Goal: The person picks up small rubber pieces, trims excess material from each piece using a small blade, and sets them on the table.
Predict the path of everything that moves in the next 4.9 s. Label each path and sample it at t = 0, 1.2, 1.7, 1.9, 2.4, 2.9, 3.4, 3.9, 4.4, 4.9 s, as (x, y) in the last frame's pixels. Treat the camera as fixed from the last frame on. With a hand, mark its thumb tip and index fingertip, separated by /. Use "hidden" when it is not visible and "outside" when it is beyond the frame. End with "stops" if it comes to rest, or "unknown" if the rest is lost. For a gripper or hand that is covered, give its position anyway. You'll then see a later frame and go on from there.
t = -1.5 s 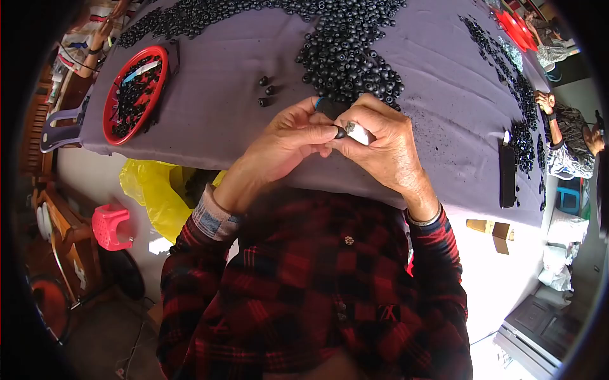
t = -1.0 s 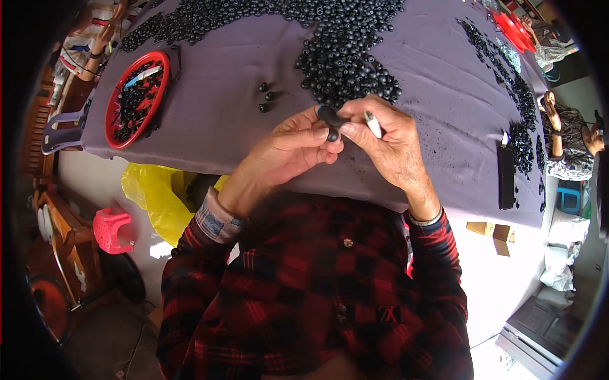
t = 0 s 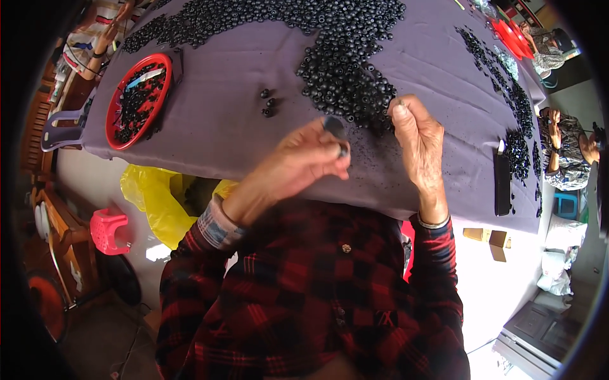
small blade with white and blue handle: (400, 110) (417, 133) (399, 142) (371, 167) (365, 156) (361, 158) (375, 159) (367, 149) (374, 142) (351, 151)
small black rubber piece: hidden hidden (386, 139) (357, 161) (346, 154) (343, 152) (353, 155) (341, 150) (336, 144) (335, 138)
left hand: (336, 149)/(346, 133) (271, 107)/(263, 95) (336, 148)/(330, 133) (350, 160)/(348, 140) (336, 151)/(335, 135) (334, 147)/(335, 133) (343, 154)/(348, 139) (332, 146)/(337, 134) (331, 143)/(336, 124) (325, 136)/(332, 112)
right hand: (394, 106)/(390, 114) (410, 137)/(416, 133) (385, 144)/(391, 131) (361, 164)/(363, 153) (338, 163)/(339, 145) (343, 160)/(340, 143) (345, 167)/(347, 152) (338, 157)/(344, 148) (360, 148)/(365, 130) (344, 157)/(345, 143)

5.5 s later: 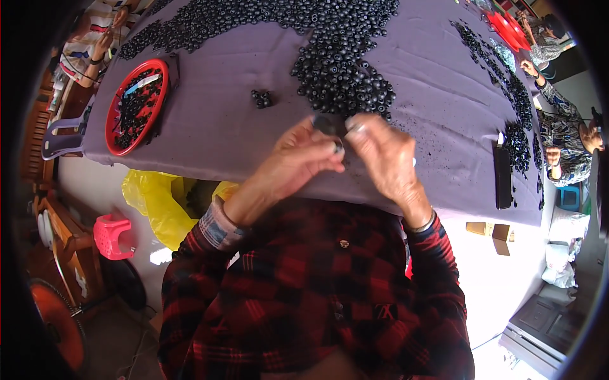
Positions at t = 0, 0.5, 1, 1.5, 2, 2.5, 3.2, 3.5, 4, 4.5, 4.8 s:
small blade with white and blue handle: (357, 130) (350, 170) (408, 129) (400, 131) (367, 159) (371, 156) (367, 163) (368, 163) (365, 172) (370, 170) (389, 132)
small black rubber piece: (338, 147) (331, 164) hidden hidden hidden hidden hidden hidden hidden hidden hidden
small black rubber piece: hidden hidden hidden (386, 128) (350, 150) (348, 152) (348, 155) (349, 156) (345, 163) (346, 165) (339, 127)
left hand: (330, 141)/(336, 127) (327, 157)/(337, 138) (299, 128)/(291, 114) (301, 117)/(292, 107) (343, 151)/(341, 130) (341, 149)/(345, 133) (338, 153)/(344, 135) (340, 153)/(347, 135) (339, 156)/(346, 139) (337, 160)/(343, 146) (329, 126)/(331, 113)
right hand: (350, 133)/(353, 124) (330, 173)/(334, 164) (399, 131)/(403, 125) (388, 133)/(392, 122) (356, 153)/(357, 145) (344, 159)/(351, 147) (341, 163)/(349, 151) (343, 164)/(352, 154) (340, 169)/(347, 157) (342, 173)/(348, 162) (358, 134)/(365, 117)

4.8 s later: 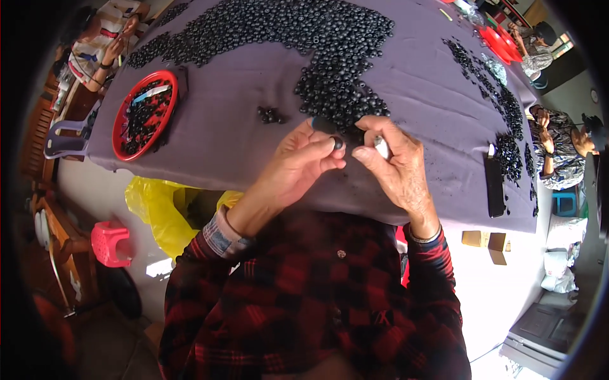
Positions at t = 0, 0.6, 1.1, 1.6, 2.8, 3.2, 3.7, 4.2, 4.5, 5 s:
small blade with white and blue handle: (382, 146) (351, 156) (371, 131) (357, 178) (371, 187) (367, 174) (373, 169) (351, 167) (351, 168) (375, 155)
small black rubber piece: (337, 142) (337, 146) (348, 169) (345, 177) hidden hidden hidden hidden hidden hidden
small black rubber piece: hidden hidden hidden hidden (356, 182) (345, 170) (344, 174) (336, 156) (336, 160) (338, 164)
left hand: (328, 142)/(330, 130) (324, 142)/(329, 136) (336, 159)/(344, 152) (334, 173)/(343, 155) (347, 176)/(349, 162) (339, 165)/(342, 152) (341, 172)/(346, 155) (325, 152)/(332, 134) (326, 156)/(334, 139) (333, 164)/(337, 148)
right hand: (354, 148)/(361, 134) (341, 165)/(348, 148) (363, 139)/(365, 130) (335, 183)/(339, 171) (345, 192)/(357, 177) (339, 181)/(346, 165) (346, 173)/(347, 169) (341, 173)/(345, 161) (338, 176)/(341, 164) (361, 158)/(364, 147)

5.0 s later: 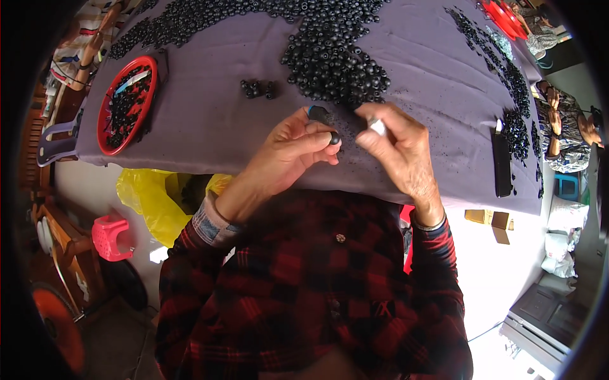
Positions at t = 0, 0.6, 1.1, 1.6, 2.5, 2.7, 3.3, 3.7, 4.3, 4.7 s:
small blade with white and blue handle: (377, 126) (408, 109) (399, 117) (371, 143) (375, 135) (384, 126) (394, 111) (368, 137) (366, 145) (374, 144)
small black rubber piece: hidden hidden (374, 112) (345, 140) (339, 145) (336, 139) (268, 92) (265, 102) stops
small black rubber piece: hidden hidden hidden hidden hidden hidden hidden (351, 133) (342, 137) (339, 145)
left hand: (328, 137)/(332, 119) (316, 126)/(308, 104) (303, 103)/(289, 88) (338, 137)/(340, 118) (335, 140)/(342, 125) (330, 135)/(337, 116) (271, 95)/(262, 81) (330, 131)/(323, 116) (331, 131)/(335, 118) (331, 139)/(336, 121)
right hand: (360, 130)/(363, 117) (390, 113)/(399, 109) (372, 121)/(377, 103) (345, 145)/(345, 126) (343, 140)/(347, 139) (360, 123)/(366, 123) (383, 116)/(388, 107) (352, 136)/(357, 120) (339, 146)/(341, 129) (340, 149)/(342, 142)

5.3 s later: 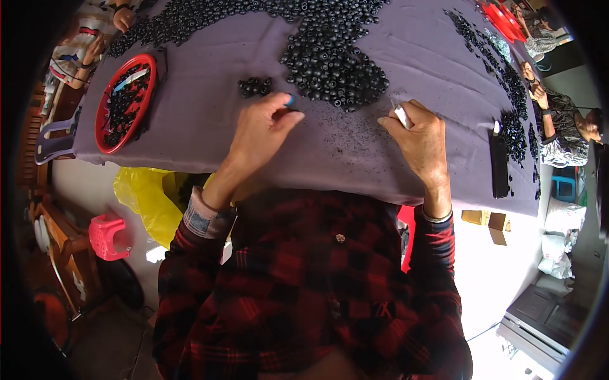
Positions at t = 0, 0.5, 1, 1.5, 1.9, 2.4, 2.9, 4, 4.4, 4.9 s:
small blade with white and blue handle: (402, 116) (359, 112) (363, 146) (365, 143) (371, 131) (347, 143) (351, 130) (346, 107) (346, 112) (351, 126)
small black rubber piece: hidden hidden (339, 138) (338, 143) (337, 144) (328, 131) (334, 142) hidden hidden hidden
small black rubber piece: hidden hidden hidden hidden hidden hidden hidden hidden (329, 109) (327, 126)
left hand: (300, 116)/(292, 105) (293, 104)/(284, 90) (334, 132)/(333, 118) (330, 138)/(331, 124) (329, 138)/(337, 123) (319, 127)/(323, 111) (326, 144)/(335, 111) (284, 101)/(272, 94) (297, 103)/(288, 92) (320, 122)/(323, 107)
right hand: (385, 119)/(394, 117) (353, 118)/(357, 104) (340, 144)/(340, 130) (335, 149)/(340, 137) (343, 135)/(342, 135) (332, 152)/(339, 134) (350, 127)/(352, 119) (338, 114)/(345, 102) (333, 115)/(335, 102) (323, 136)/(326, 119)

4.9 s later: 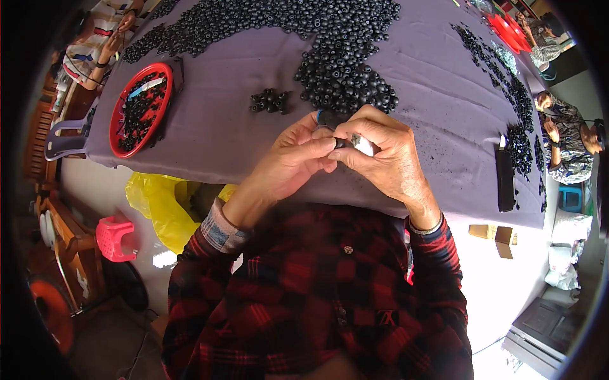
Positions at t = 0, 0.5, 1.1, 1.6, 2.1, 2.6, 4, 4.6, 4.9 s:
small blade with white and blue handle: (363, 144) (370, 141) (348, 146) (348, 148) (406, 110) (368, 157) (363, 146) (369, 130) (359, 141)
small black rubber piece: (340, 143) (338, 150) (329, 135) (331, 137) (338, 147) (349, 179) hidden hidden hidden
small black rubber piece: hidden hidden hidden hidden hidden hidden (336, 142) (337, 146) (327, 134)
left hand: (333, 140)/(336, 125) (334, 147)/(341, 134) (318, 132)/(326, 116) (321, 131)/(328, 120) (333, 154)/(341, 130) (342, 171)/(347, 154) (327, 133)/(333, 122) (330, 142)/(334, 128) (319, 130)/(324, 116)
right hand: (336, 153)/(339, 137) (339, 150)/(341, 145) (336, 155)/(341, 135) (336, 156)/(341, 139) (392, 112)/(391, 109) (346, 157)/(354, 159) (331, 153)/(336, 136) (340, 135)/(339, 132) (345, 147)/(350, 132)

